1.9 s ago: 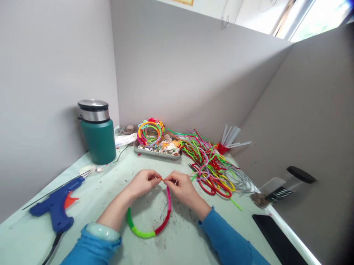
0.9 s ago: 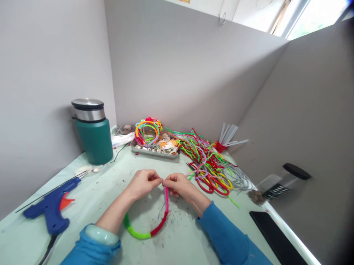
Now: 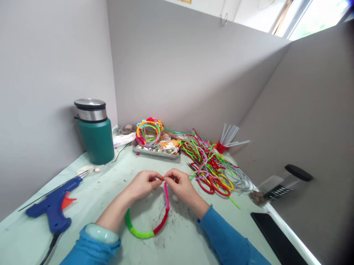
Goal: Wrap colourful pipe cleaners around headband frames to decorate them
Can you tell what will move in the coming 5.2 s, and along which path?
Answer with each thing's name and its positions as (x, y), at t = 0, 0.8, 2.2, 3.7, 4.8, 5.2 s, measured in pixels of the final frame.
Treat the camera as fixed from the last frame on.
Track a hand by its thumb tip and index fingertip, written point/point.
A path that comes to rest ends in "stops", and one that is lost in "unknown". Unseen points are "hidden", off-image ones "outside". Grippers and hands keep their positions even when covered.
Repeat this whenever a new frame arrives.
multicoloured pipe-cleaner-wrapped headband: (144, 236) (142, 235) (142, 238) (145, 234) (136, 214) (133, 214)
left hand: (162, 182)/(164, 182) (162, 181)/(161, 184) (163, 183)/(159, 188) (163, 177)/(159, 184) (157, 170)/(154, 177) (157, 171)/(154, 176)
right hand: (166, 179)/(164, 180) (165, 182)/(164, 185) (166, 182)/(161, 180) (166, 178)/(163, 178) (168, 181)/(166, 187) (167, 182)/(166, 189)

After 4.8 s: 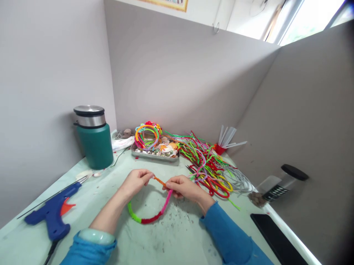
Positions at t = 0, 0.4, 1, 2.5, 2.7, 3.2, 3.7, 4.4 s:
multicoloured pipe-cleaner-wrapped headband: (136, 218) (133, 218) (143, 174) (152, 171) (151, 168) (153, 161) (154, 162) (155, 164)
left hand: (156, 173)/(153, 180) (155, 174)/(153, 180) (147, 162)/(148, 166) (147, 162)/(152, 168) (146, 160)/(147, 176) (149, 163)/(150, 170) (150, 163)/(150, 172) (151, 165)/(155, 169)
right hand: (166, 184)/(165, 191) (166, 185)/(165, 192) (174, 170)/(172, 175) (171, 175)/(168, 179) (169, 175)/(165, 180) (188, 163)/(186, 168) (199, 160)/(199, 165) (194, 159)/(193, 160)

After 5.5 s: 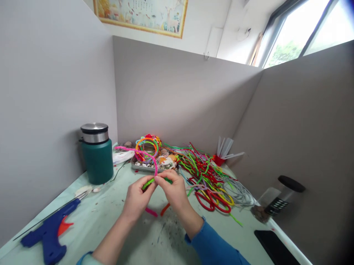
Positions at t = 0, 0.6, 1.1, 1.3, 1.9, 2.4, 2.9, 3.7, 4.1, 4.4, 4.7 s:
multicoloured pipe-cleaner-wrapped headband: (150, 182) (156, 184) (157, 185) (158, 187) (163, 190) (167, 192) (167, 194) (171, 200) (167, 199) (170, 207) (168, 204)
pink pipe cleaner: (143, 152) (150, 152) (158, 151) (163, 154) (165, 160) (165, 163) (170, 167) (177, 176) (176, 179) (180, 183) (177, 182)
left hand: (158, 183)/(158, 179) (162, 185)/(162, 185) (162, 187)/(163, 183) (163, 188)/(165, 187) (163, 190)/(163, 196) (164, 192)/(164, 197) (165, 194)/(166, 199) (169, 198)/(168, 206) (166, 199)/(164, 207) (169, 205)/(167, 213) (167, 202)/(165, 211)
right hand: (158, 177)/(156, 178) (162, 177)/(162, 179) (164, 178)/(164, 181) (164, 180)/(164, 182) (164, 181)/(166, 187) (164, 180)/(166, 185) (165, 179)/(166, 183) (178, 163)/(176, 169) (185, 161)/(182, 164) (189, 163)/(186, 166) (186, 166)/(183, 167)

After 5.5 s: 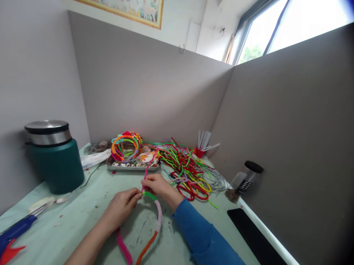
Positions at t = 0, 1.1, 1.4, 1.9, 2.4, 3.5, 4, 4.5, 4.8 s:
multicoloured pipe-cleaner-wrapped headband: (145, 193) (142, 193) (136, 192) (138, 190) (137, 191) (141, 197) stops
pink pipe cleaner: (148, 169) (132, 162) (145, 163) (146, 162) (153, 164) (180, 149) hidden hidden hidden
light purple pipe cleaner: hidden hidden hidden hidden hidden hidden hidden (175, 142) (185, 134)
left hand: (142, 194)/(140, 204) (140, 193)/(140, 201) (137, 193)/(134, 200) (139, 192)/(137, 199) (140, 192)/(140, 196) (143, 196)/(144, 200) stops
right hand: (142, 183)/(145, 188) (139, 181)/(140, 186) (141, 180)/(142, 185) (141, 179)/(143, 185) (146, 173)/(146, 182) (182, 153)/(185, 155) (182, 156)/(182, 156) (187, 141)/(183, 141) (197, 133)/(196, 131)

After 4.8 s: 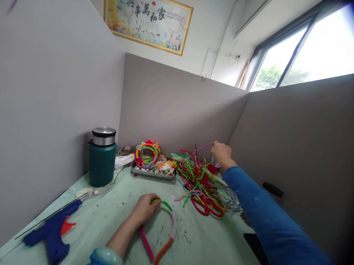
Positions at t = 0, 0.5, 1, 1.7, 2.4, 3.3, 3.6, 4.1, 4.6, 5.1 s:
multicoloured pipe-cleaner-wrapped headband: (160, 201) (160, 200) (160, 200) (158, 195) (164, 194) (159, 194) (159, 195) (165, 195) stops
light purple pipe cleaner: (201, 148) (158, 154) (159, 153) (153, 176) (151, 173) (160, 165) (160, 164) (157, 164) (167, 168) (170, 174)
left hand: (161, 200)/(161, 204) (161, 199)/(160, 205) (161, 200)/(160, 205) (160, 194)/(160, 194) (161, 193)/(161, 189) (162, 196)/(162, 191) (162, 195)/(159, 202) (164, 196)/(162, 203) (164, 193)/(165, 193) (163, 194)/(165, 196)
right hand: (214, 148)/(212, 146) (175, 159)/(174, 161) (169, 158)/(168, 161) (162, 187)/(162, 188) (163, 191)/(162, 188) (164, 187)/(163, 188) (162, 188)/(161, 190) (166, 186)/(166, 186) (165, 189)/(162, 191) (163, 192)/(160, 198)

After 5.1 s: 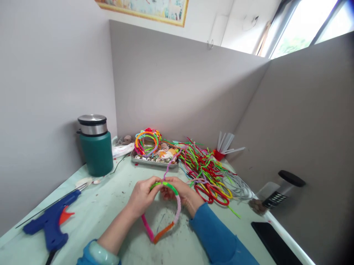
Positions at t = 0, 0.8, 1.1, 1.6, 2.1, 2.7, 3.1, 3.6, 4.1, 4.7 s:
multicoloured pipe-cleaner-wrapped headband: (163, 183) (153, 179) (154, 178) (153, 177) (153, 178) (153, 178) (156, 183) (155, 187) (163, 189) (161, 188)
light purple pipe cleaner: (170, 163) (171, 164) (171, 165) (157, 181) (156, 181) hidden hidden hidden (168, 201) (168, 201)
left hand: (162, 185)/(164, 186) (154, 179)/(152, 186) (155, 179)/(154, 185) (154, 179)/(156, 181) (153, 179)/(157, 181) (154, 180)/(159, 174) (155, 182)/(160, 182) (156, 188)/(160, 191) (158, 190)/(163, 193) (158, 191)/(163, 192)
right hand: (162, 182)/(160, 188) (154, 185)/(157, 188) (158, 183)/(159, 186) (157, 183)/(158, 185) (158, 182)/(158, 184) (159, 180)/(160, 183) (161, 179)/(162, 182) (156, 178)/(161, 182) (153, 140)/(157, 132) (155, 141)/(156, 134)

